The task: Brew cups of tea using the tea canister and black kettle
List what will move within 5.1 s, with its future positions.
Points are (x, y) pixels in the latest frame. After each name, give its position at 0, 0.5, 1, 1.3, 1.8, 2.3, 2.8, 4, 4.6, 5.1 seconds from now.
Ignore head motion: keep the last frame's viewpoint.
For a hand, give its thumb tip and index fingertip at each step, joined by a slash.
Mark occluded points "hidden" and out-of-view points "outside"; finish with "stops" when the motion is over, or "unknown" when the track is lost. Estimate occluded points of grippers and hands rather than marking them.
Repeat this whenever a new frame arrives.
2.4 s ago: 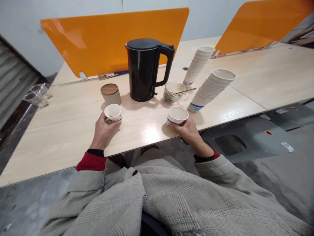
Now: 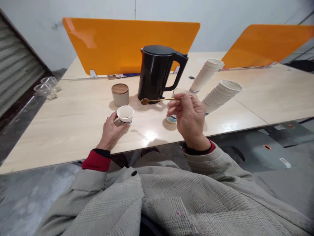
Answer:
long gold spoon: (160, 100) (132, 111) (159, 93) (189, 94) (186, 100) stops
right hand: (187, 90)/(174, 97) (138, 103)/(136, 109) (181, 87)/(171, 93) (197, 84)/(190, 89) (191, 101)/(198, 93) (134, 122)/(137, 112) (134, 124)/(137, 114) stops

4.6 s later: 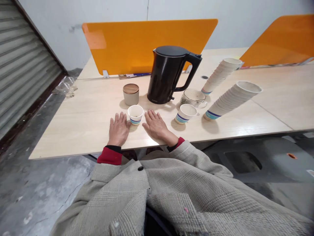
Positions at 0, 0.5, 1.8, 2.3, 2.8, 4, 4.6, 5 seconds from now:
long gold spoon: (197, 100) (197, 100) hidden (165, 102) (141, 113) (140, 112) (161, 100) (199, 90)
left hand: (130, 121)/(127, 115) (130, 121)/(126, 114) (129, 119)/(125, 114) (131, 124)/(126, 111) (141, 120)/(135, 107) (140, 121)/(134, 111) (139, 123)/(133, 109) (138, 123)/(131, 108)

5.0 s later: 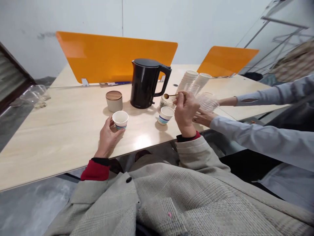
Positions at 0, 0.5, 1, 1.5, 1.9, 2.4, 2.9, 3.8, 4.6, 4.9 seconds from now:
long gold spoon: (174, 95) (172, 101) stops
left hand: (124, 129)/(116, 115) (124, 129)/(118, 116) (114, 129)/(111, 116) (117, 133)/(111, 125) (118, 133)/(110, 125) (114, 132)/(108, 125) stops
right hand: (181, 93)/(175, 95) (174, 100)/(174, 98) (146, 118)/(146, 107) (129, 132)/(131, 121) (129, 132)/(131, 121) (134, 130)/(134, 120) (133, 130)/(134, 120) unknown

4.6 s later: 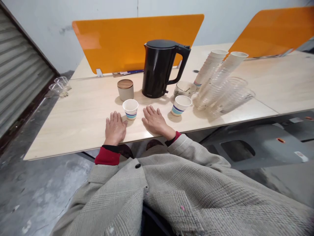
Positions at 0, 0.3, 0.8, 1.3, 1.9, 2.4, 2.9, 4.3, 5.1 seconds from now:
white paper cup with blue stripes: (130, 109) (130, 109) (130, 109) (130, 109) (130, 109) (130, 109) (129, 111) (62, 99) (60, 100)
left hand: (125, 120)/(118, 113) (125, 120)/(118, 113) (125, 120)/(118, 113) (125, 120)/(118, 113) (125, 120)/(119, 113) (123, 121)/(117, 113) (97, 129)/(91, 124) (101, 132)/(96, 125) (102, 132)/(98, 125)

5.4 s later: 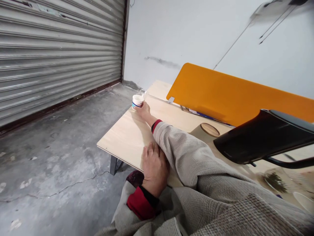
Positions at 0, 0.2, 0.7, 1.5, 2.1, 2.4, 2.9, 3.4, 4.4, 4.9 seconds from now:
white paper cup with blue stripes: (298, 204) (298, 204) (298, 204) (287, 183) (213, 152) (214, 151) (219, 151) stops
beige ceramic tea canister: (204, 134) (204, 134) (204, 134) (204, 134) (204, 134) (204, 134) (204, 134) (205, 129) (226, 185) (219, 182)
round wooden canister lid: (210, 130) (210, 130) (210, 130) (210, 130) (210, 130) (210, 130) (210, 130) (210, 121) (243, 184) (242, 184)
left hand: (164, 158)/(162, 147) (164, 157)/(161, 147) (168, 154)/(161, 145) (167, 153)/(159, 143) (166, 154)/(160, 144) (166, 154)/(159, 144) (165, 154)/(158, 143) (166, 155)/(160, 144) (224, 197)/(208, 164) (235, 203)/(216, 162)
right hand: (134, 107)/(138, 104) (137, 109)/(142, 105) (186, 166)/(187, 153) (301, 194)/(286, 191) (221, 156)/(215, 159) (224, 155)/(214, 157) (232, 135)/(232, 124) (201, 124)/(207, 117) (222, 190)/(225, 160) (222, 190)/(219, 159)

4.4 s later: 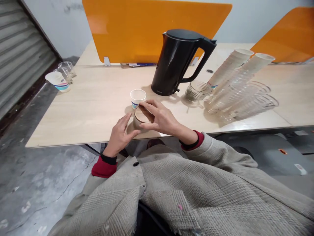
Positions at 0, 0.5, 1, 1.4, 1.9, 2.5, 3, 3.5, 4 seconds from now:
long gold spoon: (202, 92) (202, 92) (202, 92) (202, 92) (203, 90) (201, 90) (210, 84) (177, 99) (155, 112)
round wooden canister lid: (144, 114) (141, 114) (166, 98) (173, 110) stops
left hand: (140, 129)/(132, 112) (149, 128)/(137, 107) (149, 129)/(136, 109) (147, 127)/(135, 109) (147, 129)/(135, 110) (146, 128)/(135, 109) (146, 128)/(135, 109) (149, 130)/(136, 110) (148, 131)/(137, 110)
right hand: (138, 125)/(136, 103) (133, 126)/(134, 104) (157, 105)/(161, 90) (165, 114)/(171, 101) (199, 89)/(207, 88) (201, 88)/(198, 88) (219, 79)/(211, 83) (200, 99)/(190, 100) (159, 112)/(154, 114)

